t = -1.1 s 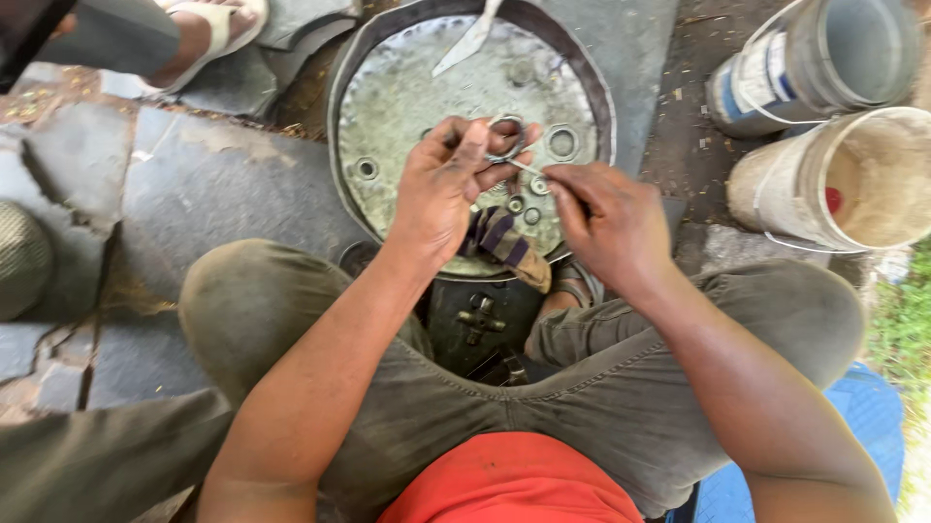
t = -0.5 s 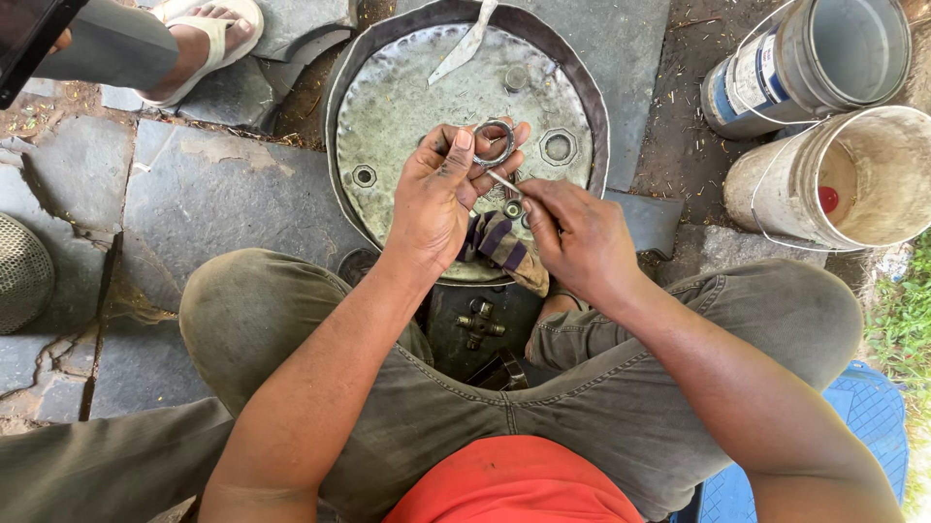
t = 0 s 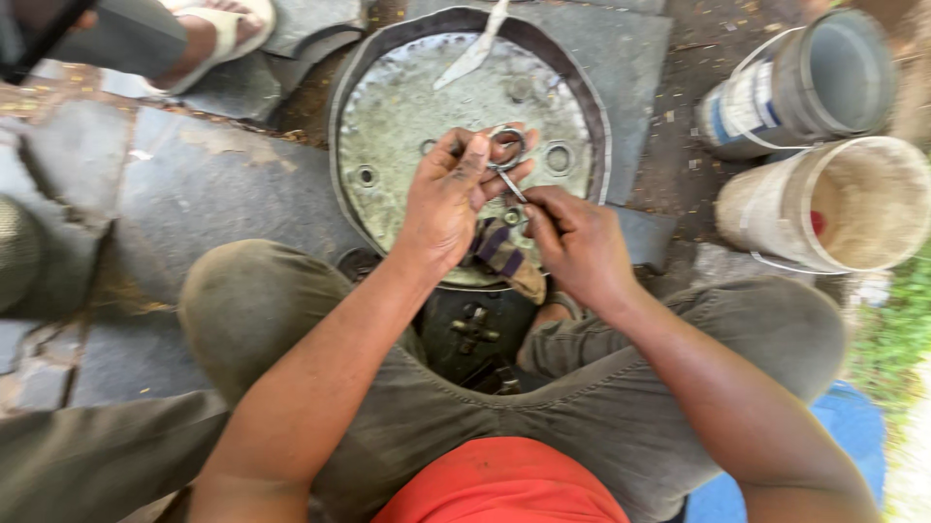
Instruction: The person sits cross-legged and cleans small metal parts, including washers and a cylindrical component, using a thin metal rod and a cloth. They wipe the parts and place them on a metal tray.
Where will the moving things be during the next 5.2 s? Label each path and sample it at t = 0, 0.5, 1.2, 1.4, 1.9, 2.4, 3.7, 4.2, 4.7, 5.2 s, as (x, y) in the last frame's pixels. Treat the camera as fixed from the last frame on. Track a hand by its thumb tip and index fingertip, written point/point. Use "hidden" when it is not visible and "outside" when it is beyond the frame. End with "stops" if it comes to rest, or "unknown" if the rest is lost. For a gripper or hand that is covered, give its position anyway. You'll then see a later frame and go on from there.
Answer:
metal bearing ring: (503, 147) (512, 155) (508, 154) (507, 153) (514, 158) (523, 166) hidden hidden (507, 106) (515, 118)
thin metal rod: (514, 187) (514, 183) (501, 185) (503, 185) (504, 195) (568, 155) (494, 215) (469, 225) (511, 185) (605, 146)
purple striped cloth: (505, 256) (505, 256) (505, 256) (505, 256) (505, 256) (505, 256) (505, 256) (517, 237) (497, 224) (557, 196)
left hand: (477, 139)/(489, 157) (502, 149)/(511, 145) (494, 146)/(510, 141) (491, 145)/(507, 139) (495, 148)/(513, 143) (497, 151)/(511, 169) unknown
right hand: (525, 210)/(522, 196) (532, 206)/(524, 186) (528, 215)/(522, 188) (532, 214)/(521, 190) (527, 219)/(512, 195) (566, 182)/(563, 158) (512, 222)/(509, 215) (471, 247)/(464, 233) (501, 193)/(506, 188) (577, 168)/(576, 158)

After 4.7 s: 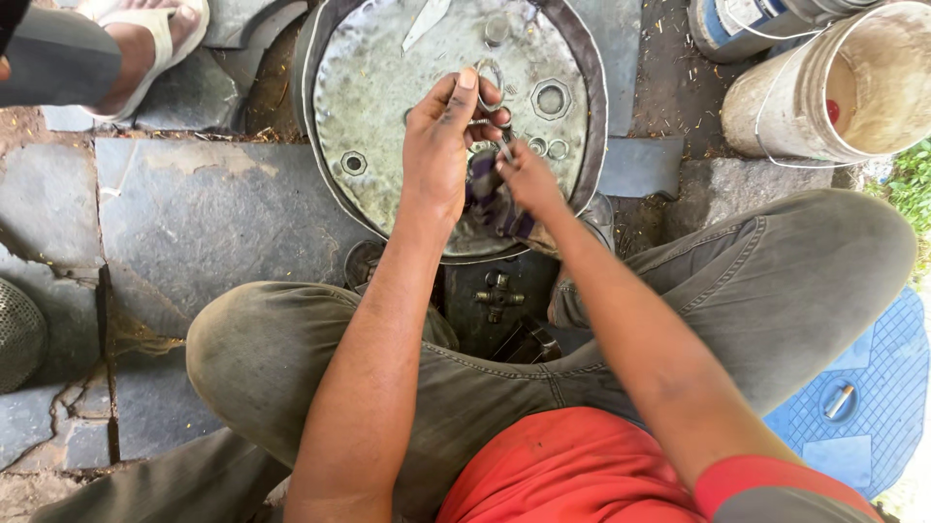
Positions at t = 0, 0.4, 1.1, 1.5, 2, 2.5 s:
metal bearing ring: (489, 87) (500, 101) (494, 124) (491, 138) hidden hidden
thin metal rod: (505, 151) (607, 107) (537, 190) (502, 232) (517, 200) (533, 161)
purple striped cloth: (499, 200) (566, 184) (560, 139) (526, 239) (579, 143) (556, 180)
left hand: (465, 76)/(489, 97) (517, 107)/(494, 125) (531, 157)/(517, 140) (504, 133)/(489, 147) (504, 140)/(511, 162) (525, 168)/(513, 179)
right hand: (496, 162)/(500, 155) (579, 138)/(576, 126) (548, 147)/(546, 133) (508, 250)/(512, 234) (581, 138)/(583, 131) (537, 181)/(542, 157)

